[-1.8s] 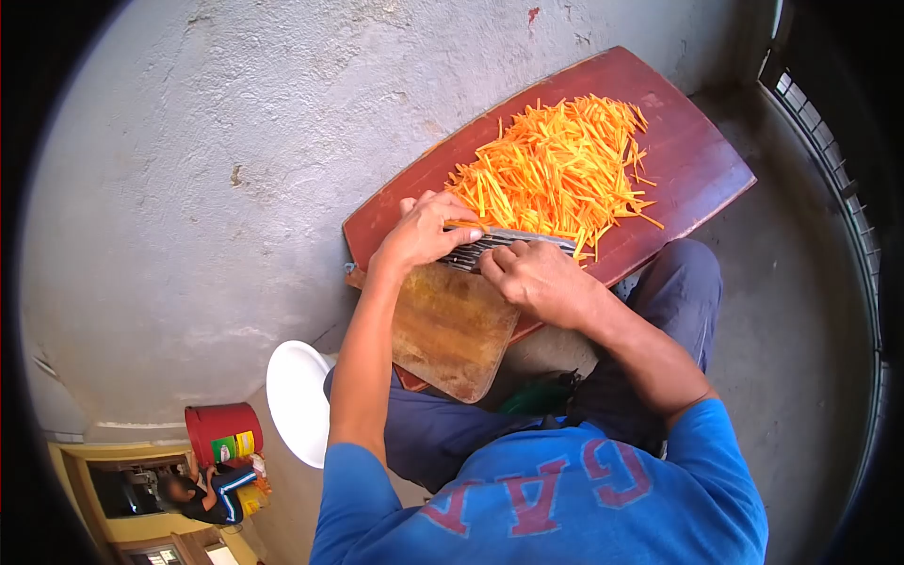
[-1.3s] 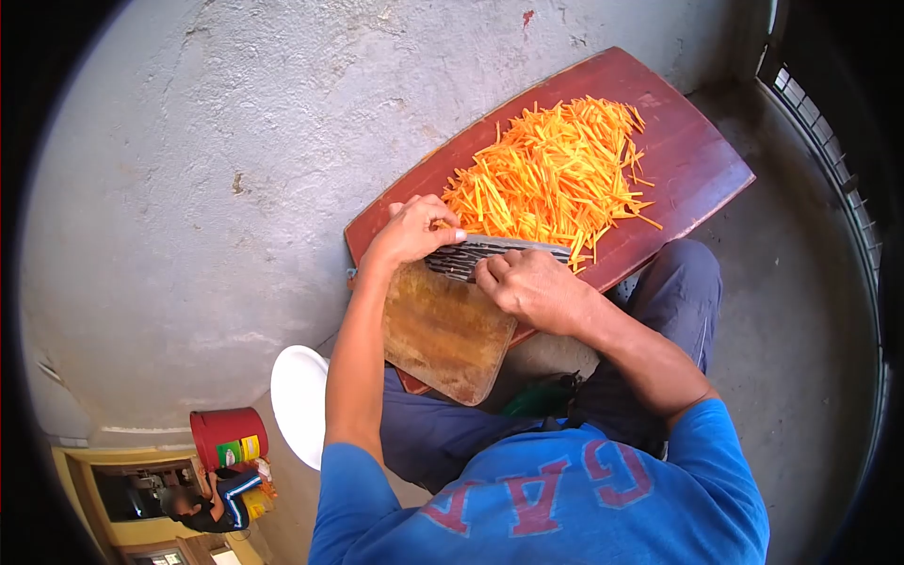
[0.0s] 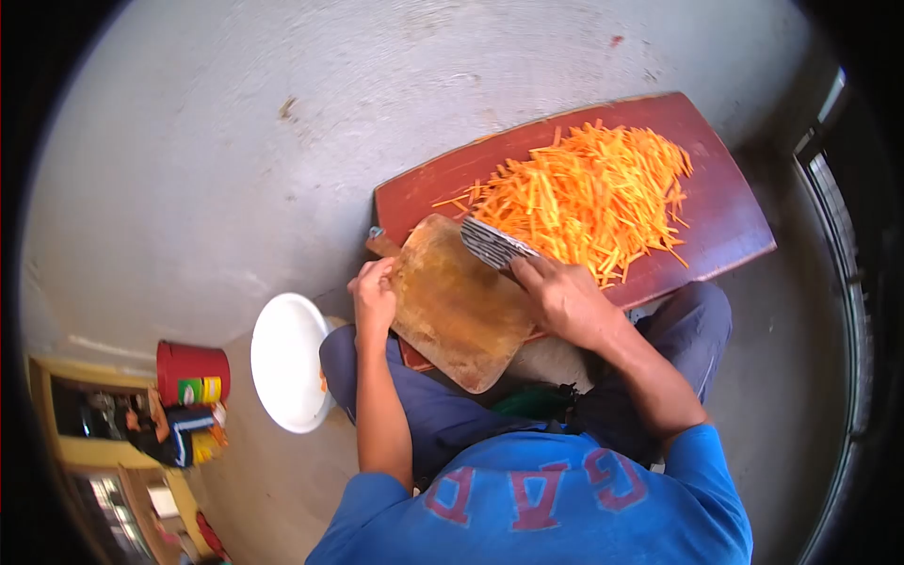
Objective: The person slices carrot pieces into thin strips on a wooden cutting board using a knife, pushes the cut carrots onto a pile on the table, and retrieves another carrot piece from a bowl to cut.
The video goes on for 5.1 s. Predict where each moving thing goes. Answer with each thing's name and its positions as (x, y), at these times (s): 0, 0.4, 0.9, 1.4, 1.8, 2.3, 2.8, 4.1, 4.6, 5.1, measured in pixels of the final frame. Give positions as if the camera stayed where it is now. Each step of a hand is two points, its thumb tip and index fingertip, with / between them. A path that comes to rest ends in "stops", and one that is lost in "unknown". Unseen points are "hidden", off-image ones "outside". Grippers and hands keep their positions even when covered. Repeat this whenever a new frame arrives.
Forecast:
knife with patterned blade: (497, 247) (463, 271) (475, 267) (473, 265) (473, 266) (493, 303) (484, 318) (472, 319) (465, 321) (463, 320)
carrot piece: hidden (321, 328) (321, 328) (324, 329) (302, 336) (359, 330) (465, 316) stops
left hand: (390, 272)/(390, 257) (370, 279)/(371, 273) (332, 370)/(324, 356) (335, 335)/(332, 328) (310, 339)/(306, 342) (451, 323)/(446, 315) (477, 334)/(477, 322) (467, 340)/(469, 335) stops
right hand: (530, 298)/(522, 270) (494, 310)/(481, 290) (523, 318)/(510, 298) (521, 320)/(495, 284) (519, 319)/(491, 282) (526, 338)/(520, 308) (519, 359)/(514, 322) (501, 367)/(496, 336) (493, 365)/(490, 333) (494, 368)/(486, 337)

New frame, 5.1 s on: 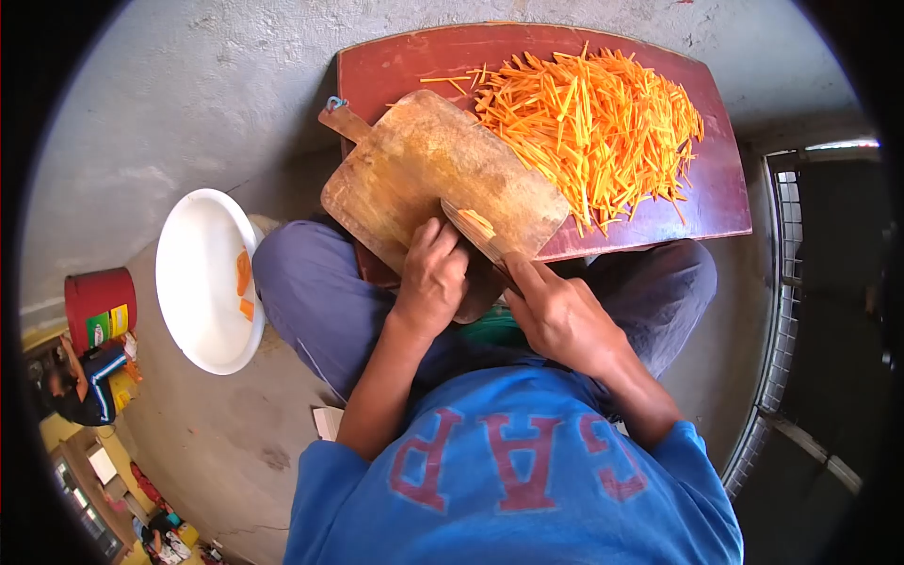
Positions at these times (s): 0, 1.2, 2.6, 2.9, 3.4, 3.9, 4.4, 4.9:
knife with patterned blade: (475, 236) (478, 249) (467, 242) (472, 249) (474, 250) (477, 247) (491, 252) (564, 138)
left hand: (461, 261)/(461, 256) (465, 260)/(461, 261) (464, 263)/(456, 266) (464, 263)/(456, 263) (461, 265)/(459, 260) (458, 263)/(456, 264) (458, 251)/(458, 241) (441, 235)/(433, 218)
right hand: (512, 303)/(507, 262) (508, 301)/(505, 261) (500, 299)/(499, 264) (504, 300)/(506, 269) (504, 300)/(504, 270) (508, 299)/(507, 271) (518, 305)/(517, 273) (586, 175)/(585, 153)

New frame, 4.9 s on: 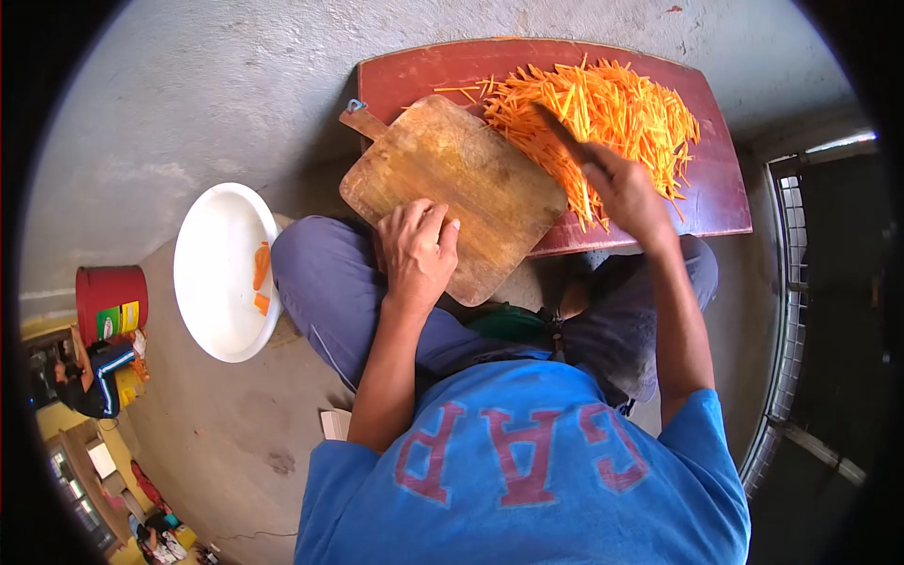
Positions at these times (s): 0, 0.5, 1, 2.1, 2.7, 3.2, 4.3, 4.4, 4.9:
knife with patterned blade: (562, 136) (576, 119) (466, 174) (464, 176) (510, 212) (492, 229) (487, 217) (481, 214) (470, 216)
carrot piece: (261, 302) (261, 302) (261, 302) (226, 281) (460, 214) (471, 216) (463, 214) (463, 216) (482, 215)
left hand: (452, 225)/(444, 209) (405, 136)/(386, 123) (246, 195)/(235, 187) (224, 279)/(219, 271) (464, 215)/(451, 193) (464, 237)/(474, 216) stops
right hand: (583, 168)/(582, 149) (606, 144)/(592, 132) (503, 221)/(488, 186) (497, 229)/(488, 190) (545, 268)/(544, 227) (528, 288)/(526, 246) (529, 265)/(522, 236) (518, 261)/(512, 234) (511, 266)/(505, 237)

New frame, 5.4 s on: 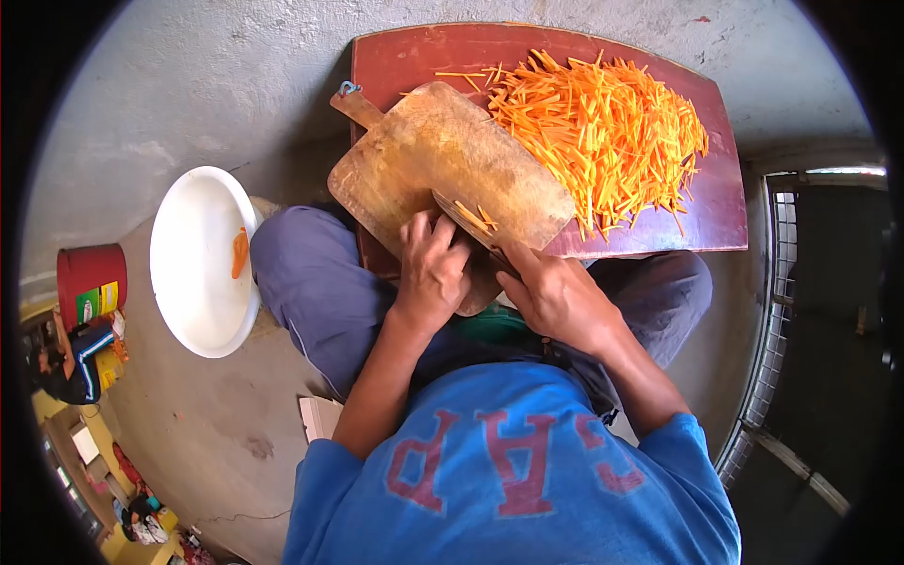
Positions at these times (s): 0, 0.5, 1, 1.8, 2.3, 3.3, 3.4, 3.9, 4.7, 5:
knife with patterned blade: (466, 223) (467, 227) (464, 227) (474, 243) (456, 231) (466, 252) (468, 250) (465, 243) (479, 231) (495, 268)
left hand: (459, 259)/(469, 241) (461, 253)/(471, 235) (457, 257)/(465, 242) (459, 257)/(458, 251) (457, 259)/(459, 254) (455, 262)/(451, 262) (455, 261)/(451, 261) (452, 261)/(450, 262) (424, 225)/(418, 217) (473, 237)/(484, 200)
right hand: (505, 283)/(501, 252) (503, 287)/(506, 257) (502, 284)/(498, 251) (502, 290)/(498, 255) (494, 290)/(497, 264) (496, 296)/(494, 269) (497, 297)/(494, 270) (493, 288)/(492, 260) (519, 291)/(514, 252) (520, 308)/(509, 278)

